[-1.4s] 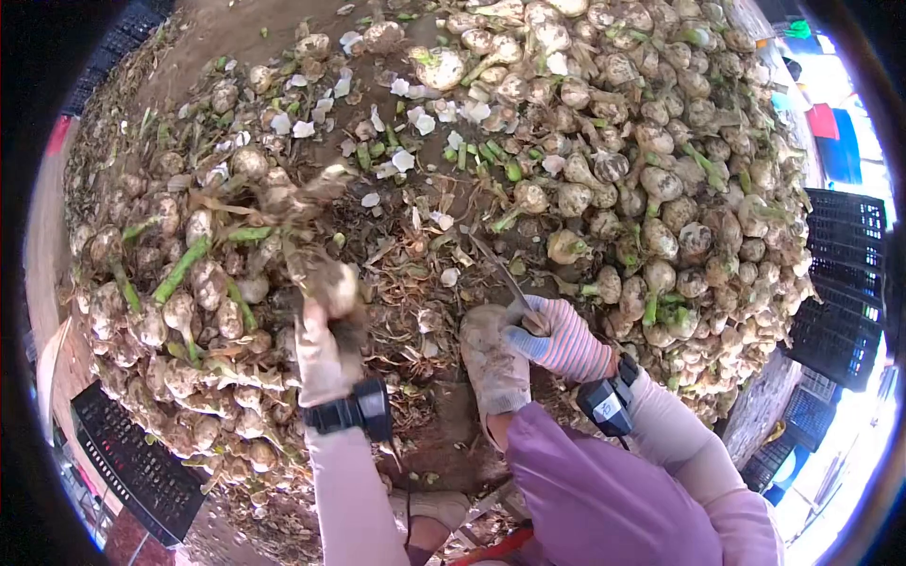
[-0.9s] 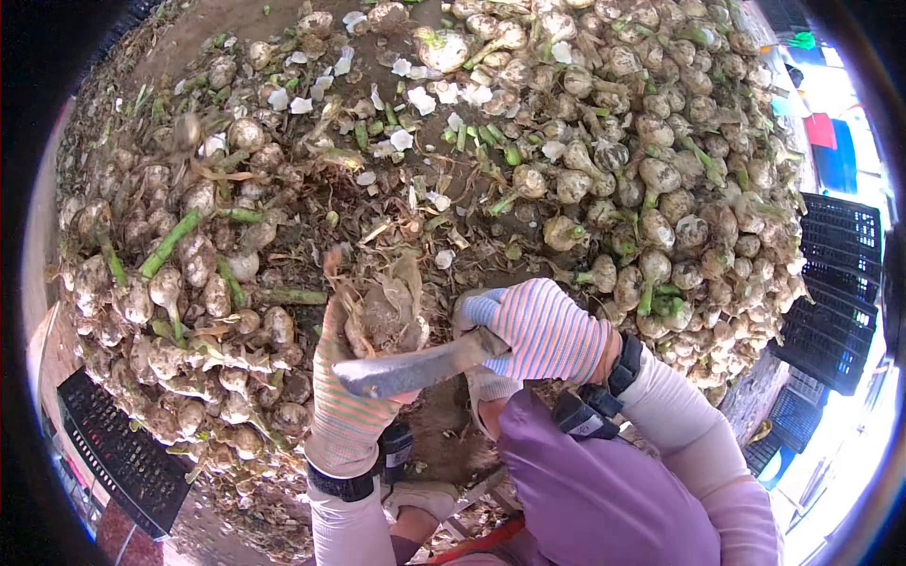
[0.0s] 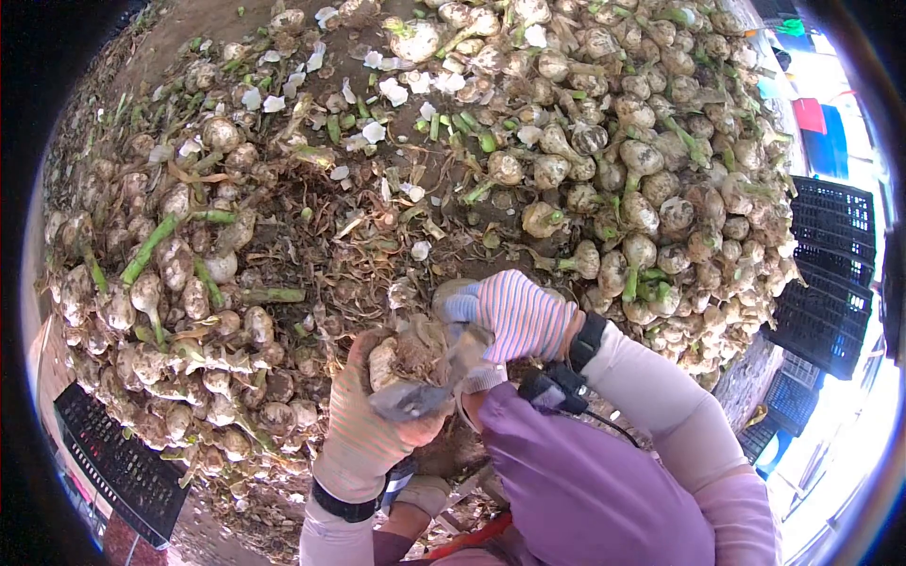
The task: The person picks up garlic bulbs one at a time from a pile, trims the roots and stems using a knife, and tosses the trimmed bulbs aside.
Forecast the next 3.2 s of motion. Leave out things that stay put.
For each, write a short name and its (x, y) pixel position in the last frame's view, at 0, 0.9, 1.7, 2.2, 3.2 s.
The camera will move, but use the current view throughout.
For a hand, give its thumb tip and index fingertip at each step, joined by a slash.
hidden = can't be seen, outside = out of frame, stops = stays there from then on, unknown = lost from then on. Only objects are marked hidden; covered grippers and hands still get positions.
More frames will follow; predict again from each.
knife with wooden handle: (432, 385) (439, 354) (475, 326) (456, 320) (424, 310)
garlic bulb with green stem: (401, 362) (395, 371) (327, 370) (696, 221) (565, 201)
garlic bulb with dry stem: hidden hidden (395, 370) (540, 232) (358, 332)
left hand: (433, 383)/(442, 349) (405, 373)/(403, 348) (280, 347)/(326, 376) (507, 281)/(500, 230) (364, 335)/(407, 324)
right hand: (468, 347)/(457, 319) (466, 339)/(460, 309) (452, 352)/(447, 336) (489, 305)/(482, 298) (474, 319)/(478, 294)

